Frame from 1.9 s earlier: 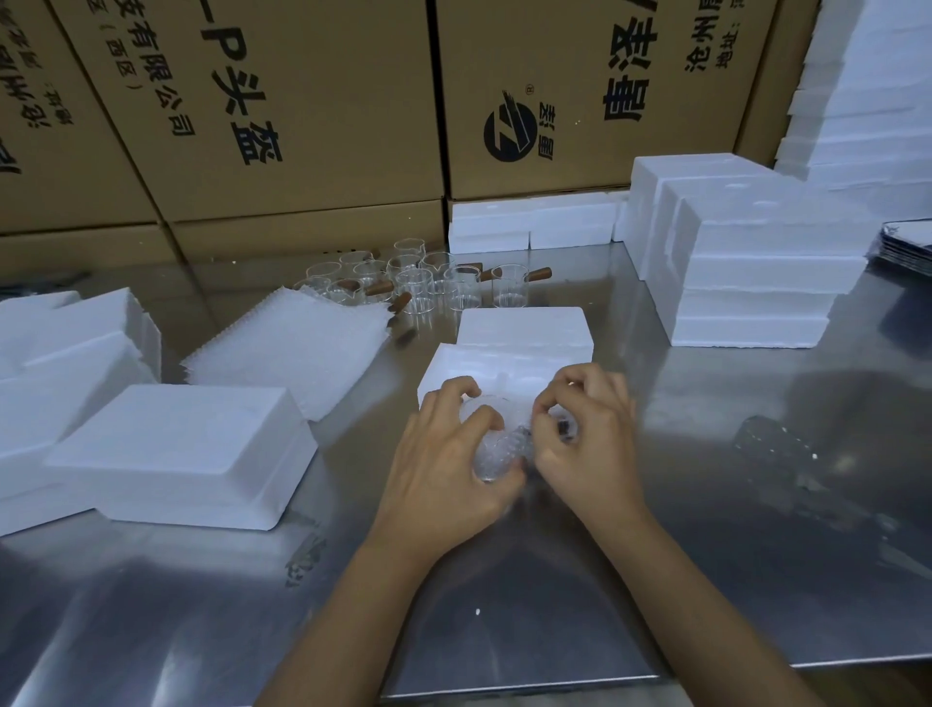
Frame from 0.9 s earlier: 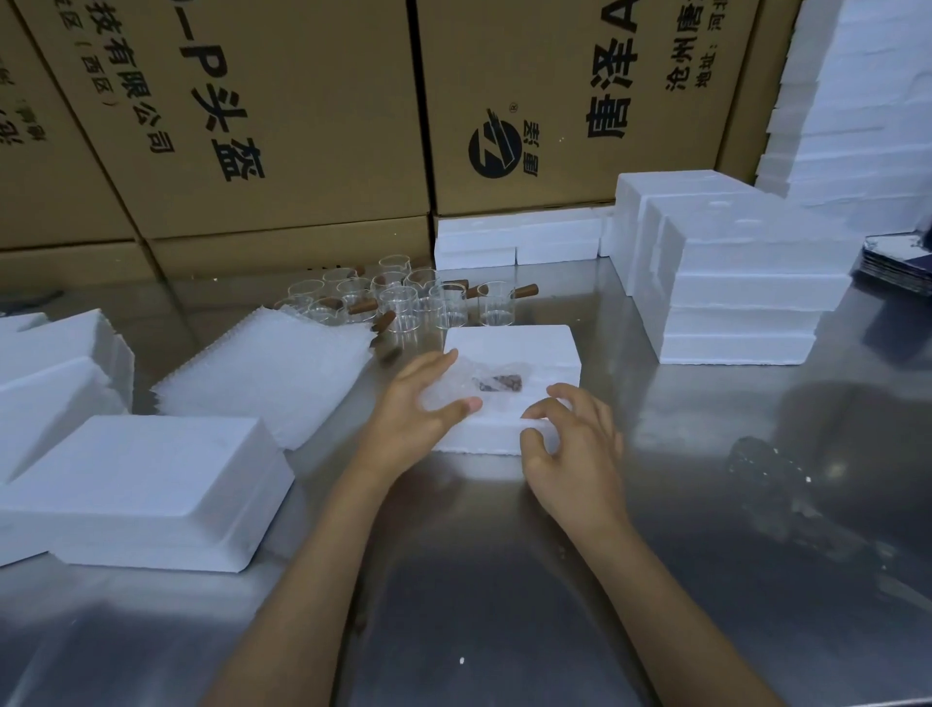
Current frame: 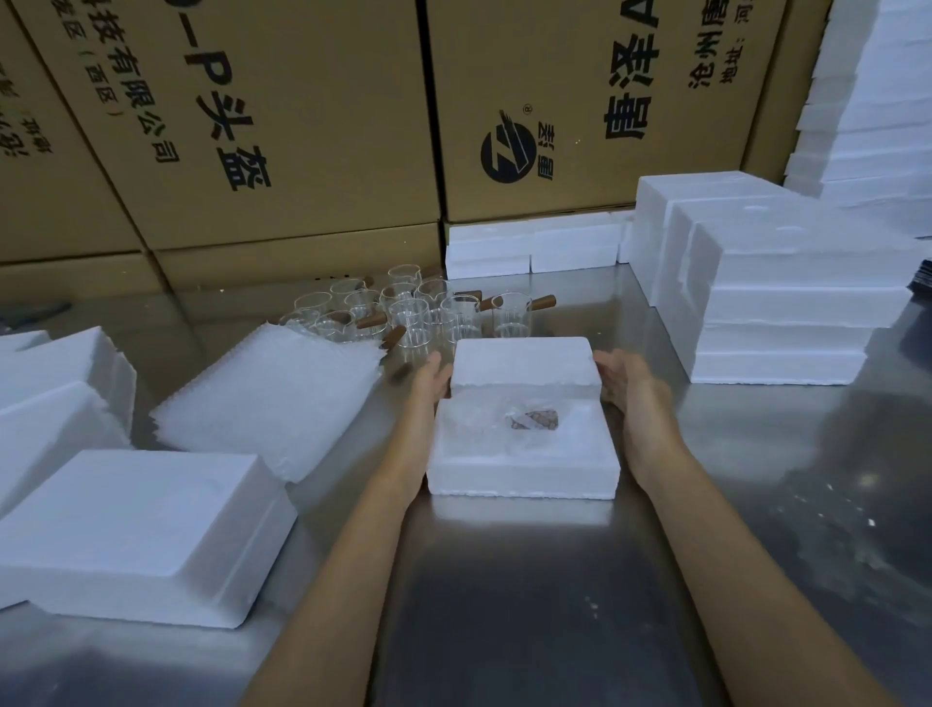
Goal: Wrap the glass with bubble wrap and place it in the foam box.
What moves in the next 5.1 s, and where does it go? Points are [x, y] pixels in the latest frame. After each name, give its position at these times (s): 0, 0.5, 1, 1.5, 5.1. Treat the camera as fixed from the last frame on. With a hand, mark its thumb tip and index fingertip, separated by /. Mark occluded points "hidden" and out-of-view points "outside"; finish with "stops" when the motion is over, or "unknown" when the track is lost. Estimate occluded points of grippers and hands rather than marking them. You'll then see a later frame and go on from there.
white foam box base: [523, 452] [523, 452] [523, 452] [520, 478] [174, 379]
white foam box lid: [524, 366] [530, 356] [521, 404] [519, 409] [150, 334]
left hand: [439, 357]/[467, 365] [422, 339]/[423, 325] [455, 379]/[448, 368] [460, 382]/[464, 387] [391, 375]/[413, 373]
right hand: [612, 361]/[583, 363] [620, 328]/[617, 322] [577, 360]/[584, 353] [560, 367]/[553, 388] [371, 326]/[359, 332]

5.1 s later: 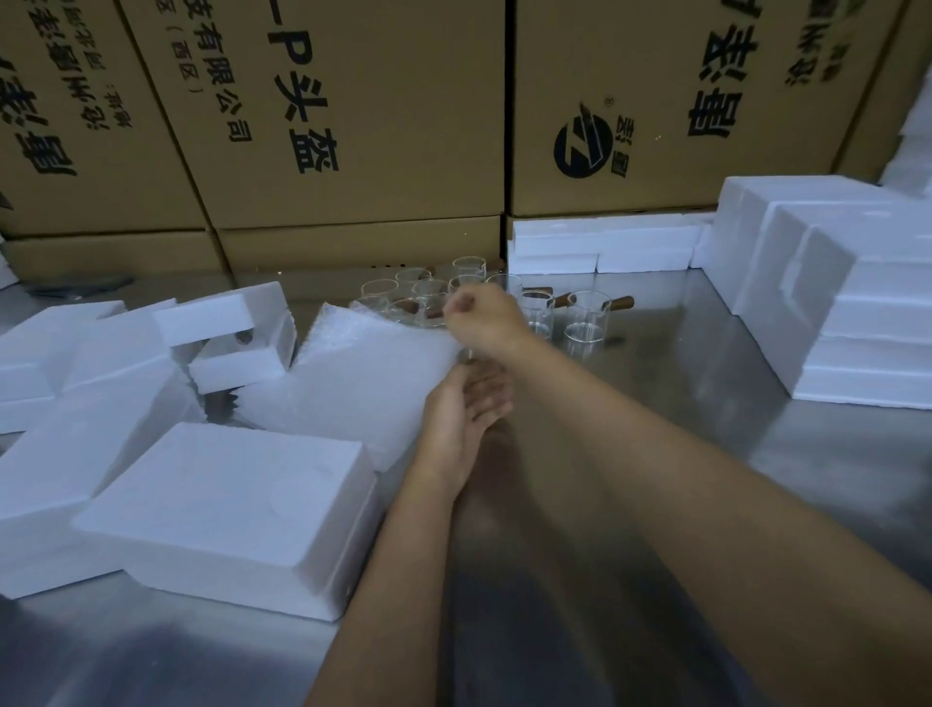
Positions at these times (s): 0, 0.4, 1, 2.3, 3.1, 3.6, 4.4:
white foam box base: [859, 315] [859, 315] [859, 315] [604, 395] [582, 438] [596, 433] [596, 433]
white foam box lid with round mark: [865, 254] [865, 254] [865, 254] [592, 344] [567, 363] [575, 359] [575, 359]
left hand: [477, 368]/[500, 368] [516, 393]/[533, 393] [765, 407]/[737, 367] [537, 359]/[535, 367] [492, 351]/[503, 370] [509, 385]/[520, 393] [525, 371]/[521, 347]
right hand: [455, 316]/[442, 322] [619, 383]/[606, 376] outside [672, 406]/[684, 360] [676, 359]/[638, 394] [661, 385]/[650, 386] [674, 381]/[665, 375]

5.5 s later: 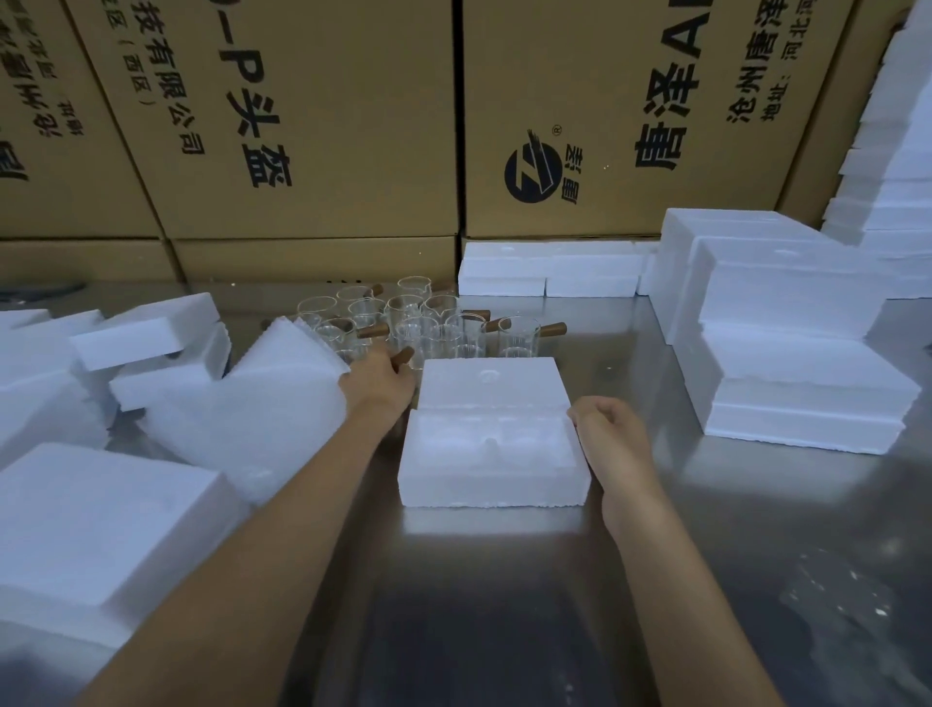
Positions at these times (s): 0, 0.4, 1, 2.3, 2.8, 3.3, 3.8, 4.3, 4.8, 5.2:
white foam box base: [494, 461] [506, 473] [417, 502] stops
glass cup with wooden handle: [421, 344] [406, 339] [509, 374] [480, 396] [467, 376] [483, 378] [487, 384] [486, 382] [467, 392] [463, 379]
left hand: [397, 364]/[396, 364] [392, 345]/[392, 346] [522, 359]/[505, 353] [471, 424]/[473, 342] [474, 410]/[429, 317] [472, 419]/[456, 334] [472, 409]/[429, 314] [479, 425]/[458, 352] [467, 429]/[465, 352] [479, 424]/[442, 351]
right hand: [577, 409]/[570, 403] [591, 404]/[591, 391] [479, 388]/[528, 336] [487, 378]/[475, 368] [439, 396]/[497, 368] [505, 381]/[463, 385] [450, 391]/[504, 359] [512, 380]/[458, 380] [526, 371]/[516, 374] [521, 377]/[509, 374]

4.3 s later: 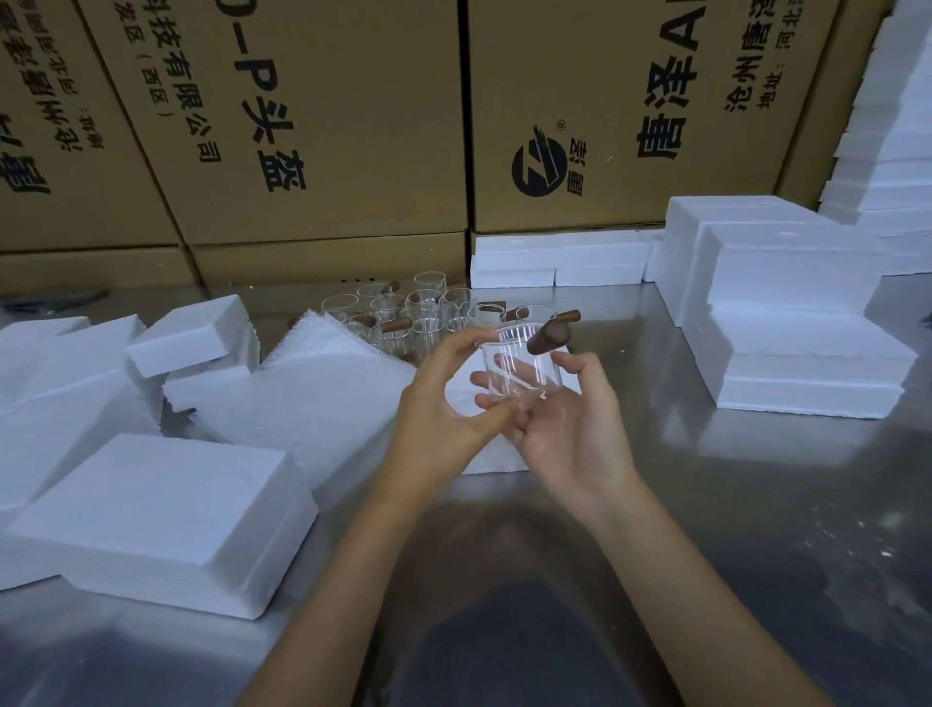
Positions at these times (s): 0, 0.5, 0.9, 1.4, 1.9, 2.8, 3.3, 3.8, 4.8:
glass cup with wooden handle: [520, 363] [501, 373] [497, 362] [498, 362] [493, 357] [542, 346] [512, 330] [469, 369] [531, 373]
bubble wrap sheet: [313, 394] [313, 394] [313, 394] [313, 394] [313, 394] [322, 380] [355, 372] [425, 357] [523, 363]
left hand: [516, 401]/[495, 335] [504, 407]/[501, 336] [514, 401]/[479, 336] [511, 402]/[482, 329] [530, 387]/[474, 333] [361, 404]/[357, 397] [392, 370]/[404, 370] [411, 337]/[417, 335] [534, 404]/[550, 401]
right hand: [546, 359]/[495, 362] [556, 351]/[547, 354] [551, 358]/[541, 355] [545, 364]/[540, 354] [531, 364]/[514, 405] [557, 369]/[551, 386] [533, 364]/[523, 379] [494, 393]/[498, 397] [525, 404]/[520, 426]

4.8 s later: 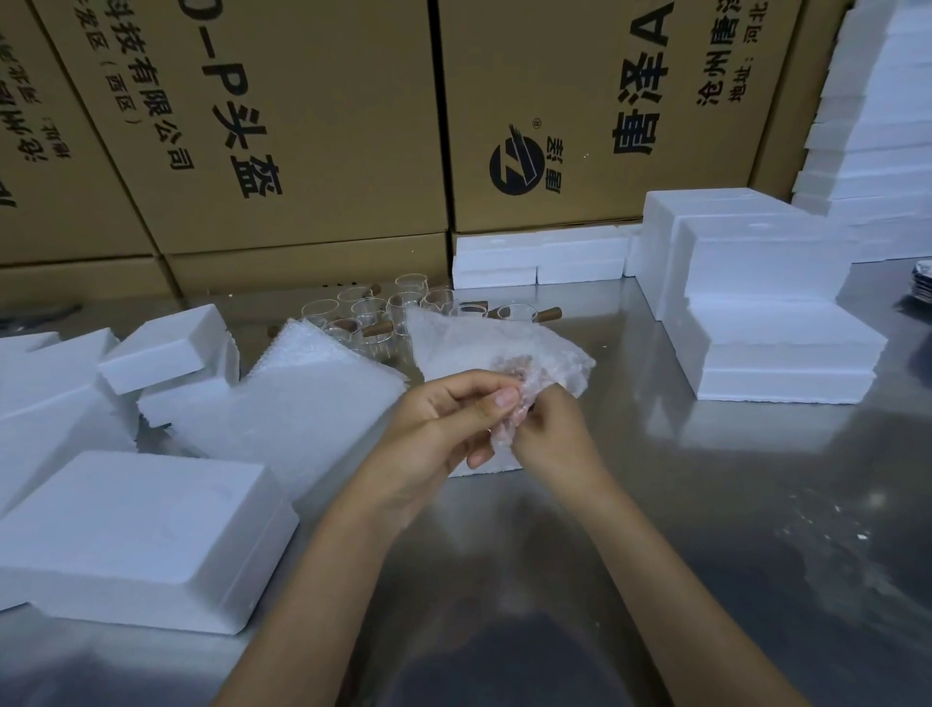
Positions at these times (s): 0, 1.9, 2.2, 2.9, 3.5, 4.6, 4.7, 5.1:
glass cup with wooden handle: [510, 373] [470, 365] [452, 363] [456, 365] [494, 427] [494, 490] [492, 492] [500, 494]
bubble wrap sheet: [495, 364] [514, 390] [487, 371] [486, 323] [501, 408] [489, 477] [488, 486] [498, 504]
left hand: [511, 405]/[528, 401] [459, 331]/[459, 326] [438, 340]/[441, 338] [456, 380]/[448, 351] [517, 477]/[504, 393] [496, 472]/[488, 424] [495, 466]/[503, 424] [491, 461]/[492, 487]

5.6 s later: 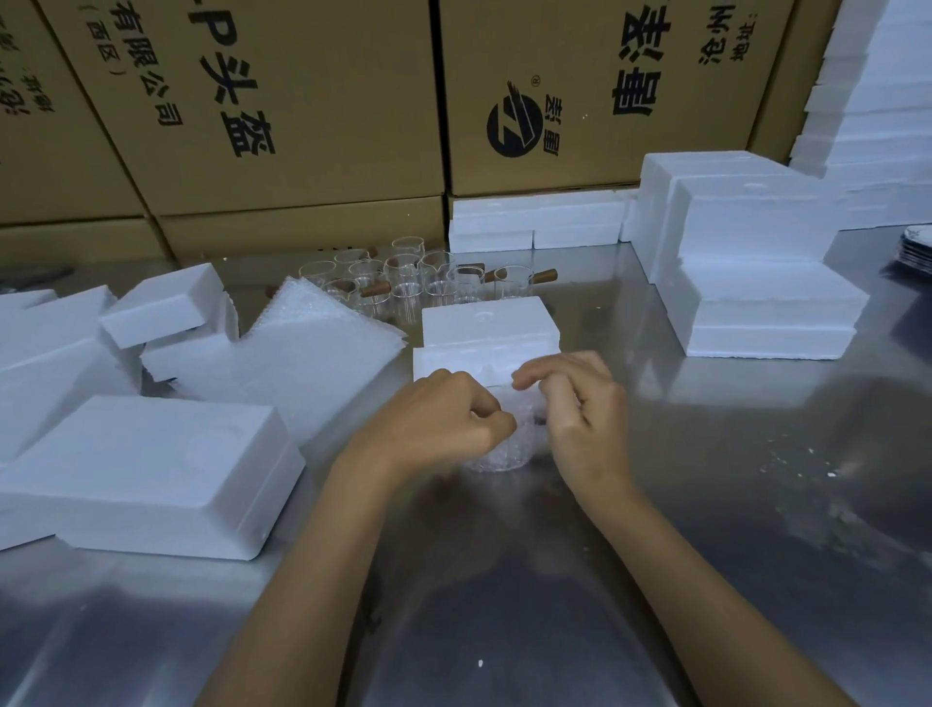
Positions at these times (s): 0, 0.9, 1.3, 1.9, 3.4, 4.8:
white foam box base: [488, 370] [488, 370] [488, 370] [488, 370] [488, 370] [479, 402]
white foam box lid with round mark: [489, 322] [489, 322] [489, 322] [489, 322] [490, 334] [485, 352]
glass cup with wooden handle: [502, 433] [501, 424] [460, 341] [462, 361] hidden hidden
bubble wrap sheet: [502, 433] [501, 424] [462, 341] [465, 361] hidden hidden
left hand: [502, 418]/[476, 440] [518, 442]/[523, 381] [467, 362]/[462, 303] [466, 369]/[449, 327] [410, 309]/[415, 303] [420, 340]/[439, 360]
right hand: [557, 380]/[517, 394] [557, 387]/[533, 397] [507, 334]/[499, 315] [524, 364]/[514, 326] [565, 315]/[564, 313] [536, 351]/[528, 346]

